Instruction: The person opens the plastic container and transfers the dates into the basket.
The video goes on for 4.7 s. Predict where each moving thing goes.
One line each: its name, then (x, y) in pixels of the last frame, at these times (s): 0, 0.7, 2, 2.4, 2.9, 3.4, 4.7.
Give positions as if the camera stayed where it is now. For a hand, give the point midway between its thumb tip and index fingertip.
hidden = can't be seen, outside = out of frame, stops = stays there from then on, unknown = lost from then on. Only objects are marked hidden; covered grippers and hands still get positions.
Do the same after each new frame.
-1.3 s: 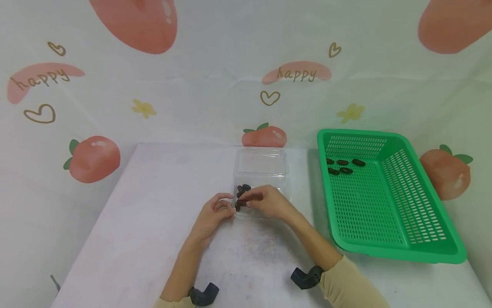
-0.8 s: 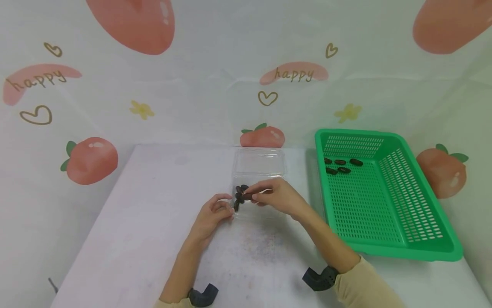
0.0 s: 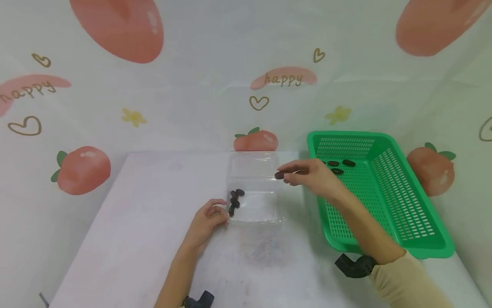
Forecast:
dark dried date: (280, 175) (312, 161) (344, 162) (347, 170) stops
right hand: (280, 175) (314, 162) (348, 161) (351, 169) (352, 170) (357, 162) (320, 157)

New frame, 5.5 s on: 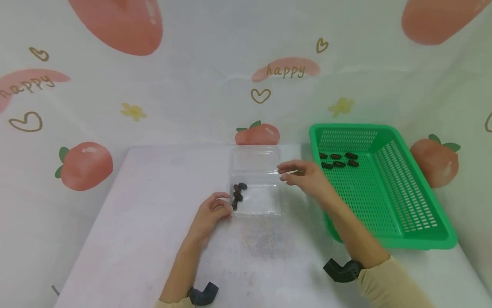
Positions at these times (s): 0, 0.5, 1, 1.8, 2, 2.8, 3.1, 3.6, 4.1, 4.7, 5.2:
dark dried date: (243, 187) (243, 187) (243, 187) (241, 188) (240, 188) (240, 192) (240, 192) (244, 183) (252, 173) (286, 156) (314, 143)
right hand: (279, 172) (251, 183) (246, 185) (240, 190) (239, 191) (238, 195) (238, 194) (240, 187) (247, 175) (283, 154) (312, 142)

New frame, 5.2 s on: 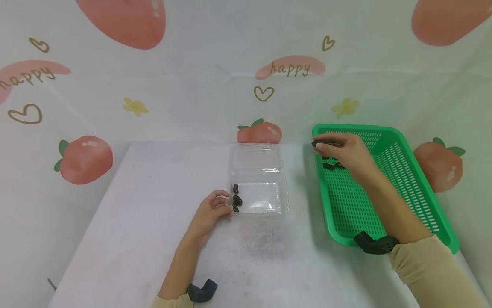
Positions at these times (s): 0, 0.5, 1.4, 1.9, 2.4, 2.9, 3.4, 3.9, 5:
dark dried date: (317, 144) (331, 145) (328, 165) (328, 171) stops
right hand: (315, 143) (330, 145) (333, 162) (329, 171) (331, 173) (335, 160) (331, 157) (313, 162) (256, 185)

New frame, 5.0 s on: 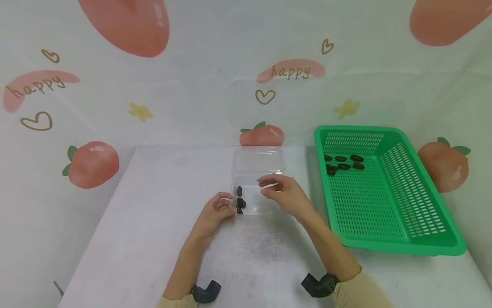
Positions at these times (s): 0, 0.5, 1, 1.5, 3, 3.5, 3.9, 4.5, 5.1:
dark dried date: (239, 191) (239, 191) (239, 191) (240, 194) (249, 179) (287, 163) (315, 153) (333, 150) (345, 155)
right hand: (258, 187) (247, 185) (241, 190) (238, 197) (245, 183) (283, 165) (311, 155) (333, 152) (347, 156)

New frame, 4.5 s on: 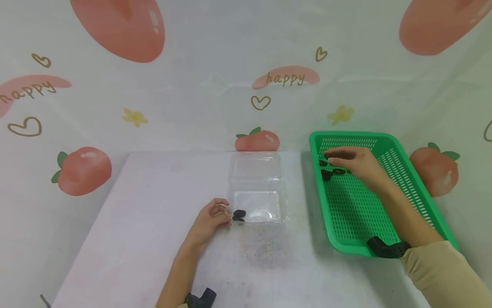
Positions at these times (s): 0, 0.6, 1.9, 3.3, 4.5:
dark dried date: (328, 155) (339, 159) (339, 179) stops
right hand: (328, 157) (341, 161) (344, 178) (339, 162) (253, 201)

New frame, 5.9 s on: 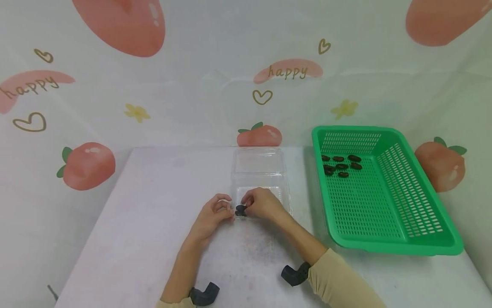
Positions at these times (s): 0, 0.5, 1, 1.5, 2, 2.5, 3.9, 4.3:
dark dried date: (241, 208) (242, 203) (251, 196) (271, 183) (311, 156) (342, 144) (357, 173) (356, 174)
right hand: (242, 209) (243, 205) (251, 197) (272, 183) (312, 157) (347, 144) (360, 171) (361, 173)

